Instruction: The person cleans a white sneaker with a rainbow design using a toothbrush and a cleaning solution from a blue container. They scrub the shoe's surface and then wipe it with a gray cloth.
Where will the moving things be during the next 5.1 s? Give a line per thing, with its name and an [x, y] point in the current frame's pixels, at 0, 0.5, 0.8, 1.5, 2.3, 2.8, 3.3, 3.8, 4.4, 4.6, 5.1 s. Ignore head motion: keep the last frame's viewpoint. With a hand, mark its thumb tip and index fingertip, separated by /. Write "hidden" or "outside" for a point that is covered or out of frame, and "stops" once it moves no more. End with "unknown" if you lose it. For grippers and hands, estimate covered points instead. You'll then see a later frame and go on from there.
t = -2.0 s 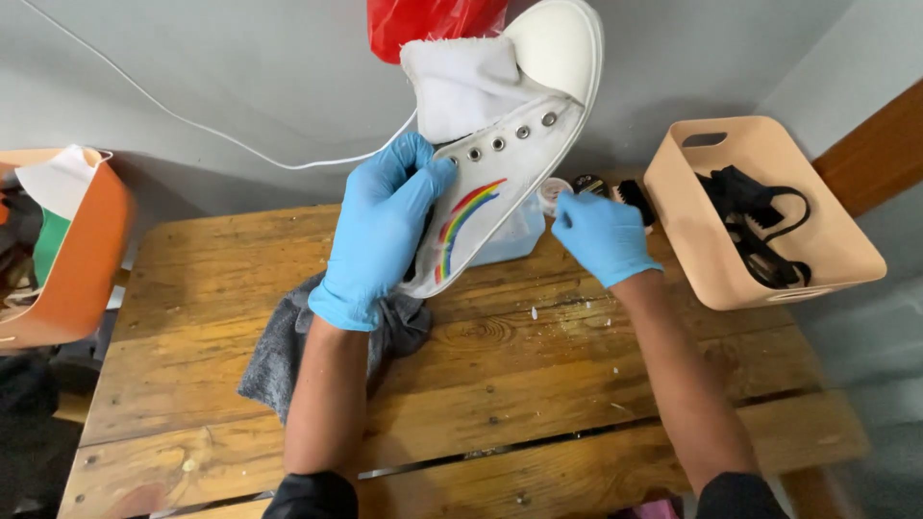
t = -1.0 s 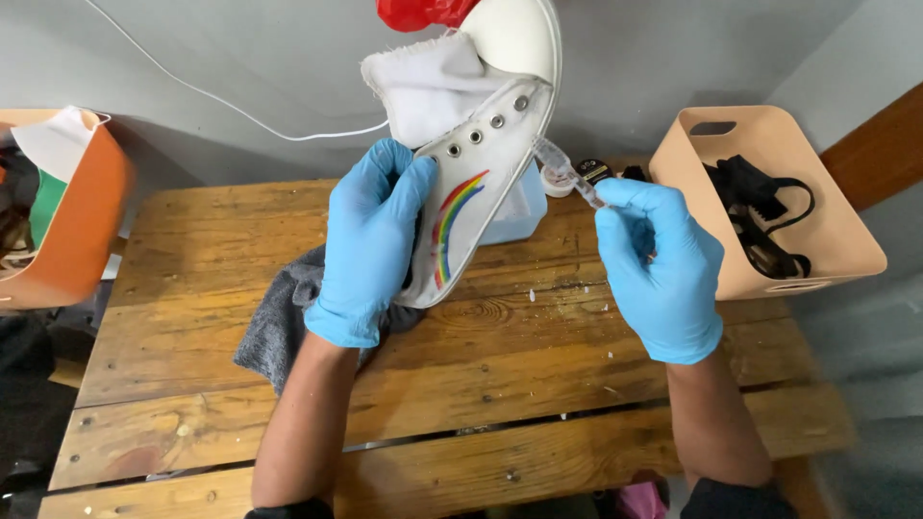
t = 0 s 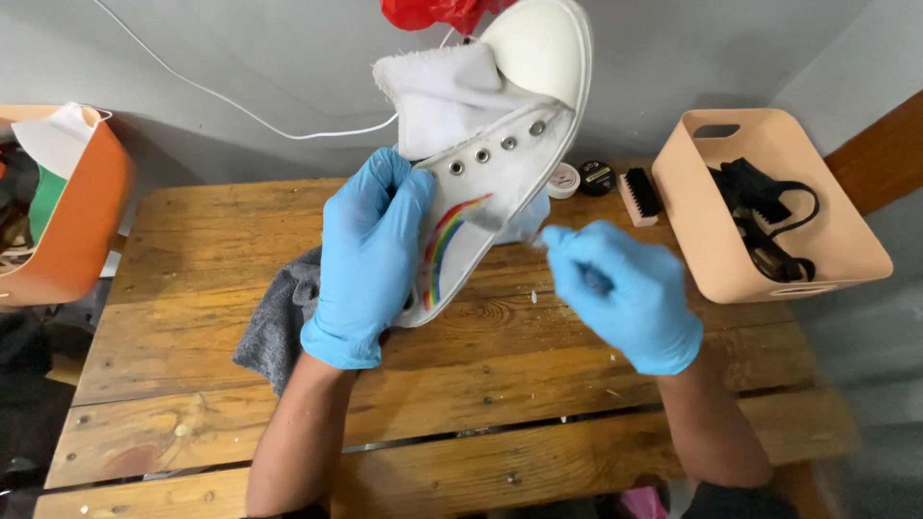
white sneaker with rainbow design: [482, 156] [480, 150] [481, 159] [477, 157] [476, 154] [473, 148] [476, 149] [472, 150] [458, 142] [462, 144] [468, 146]
clear toothbrush: [534, 238] [550, 223] [571, 186] [549, 222] [585, 181] [676, 184] [593, 208] [583, 217] [533, 282] [514, 300] [512, 292]
left hand: [423, 176]/[419, 214] [421, 173]/[418, 214] [421, 172]/[419, 214] [416, 175]/[411, 219] [419, 183]/[411, 228] [417, 173]/[399, 220] [417, 177]/[401, 225] [422, 177]/[409, 220] [412, 166]/[403, 209] stops
right hand: [569, 234]/[571, 252] [580, 221]/[583, 247] [582, 212]/[588, 236] [574, 221]/[585, 251] [588, 208]/[594, 236] [687, 194]/[693, 193] [627, 219]/[623, 218] [605, 230]/[606, 238] [563, 271]/[564, 285] [548, 284]/[567, 304] [550, 269]/[569, 289]

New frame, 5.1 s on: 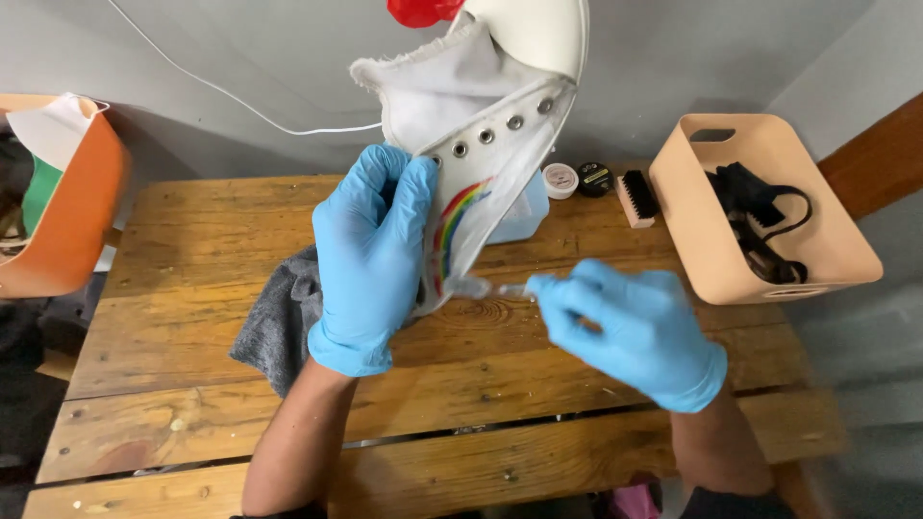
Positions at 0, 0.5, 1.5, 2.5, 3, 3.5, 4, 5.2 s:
white sneaker with rainbow design: [476, 144] [492, 153] [501, 161] [534, 233] [586, 247] [573, 263] [553, 288] [500, 201]
clear toothbrush: [513, 291] [593, 213] [552, 262] [604, 223] [696, 144] [653, 129] [540, 173] hidden
left hand: [422, 165]/[412, 208] [427, 181]/[409, 224] [441, 182]/[425, 223] [510, 227]/[500, 254] [529, 280]/[528, 311] [550, 327]/[572, 322] [531, 261]/[553, 260] [464, 178]/[480, 161]
right hand: [551, 269]/[570, 289] [634, 221]/[626, 224] [581, 272]/[567, 263] [594, 227]/[603, 169] [663, 182]/[645, 185] [626, 181]/[612, 183] [562, 192]/[536, 171] [543, 168]/[548, 192]

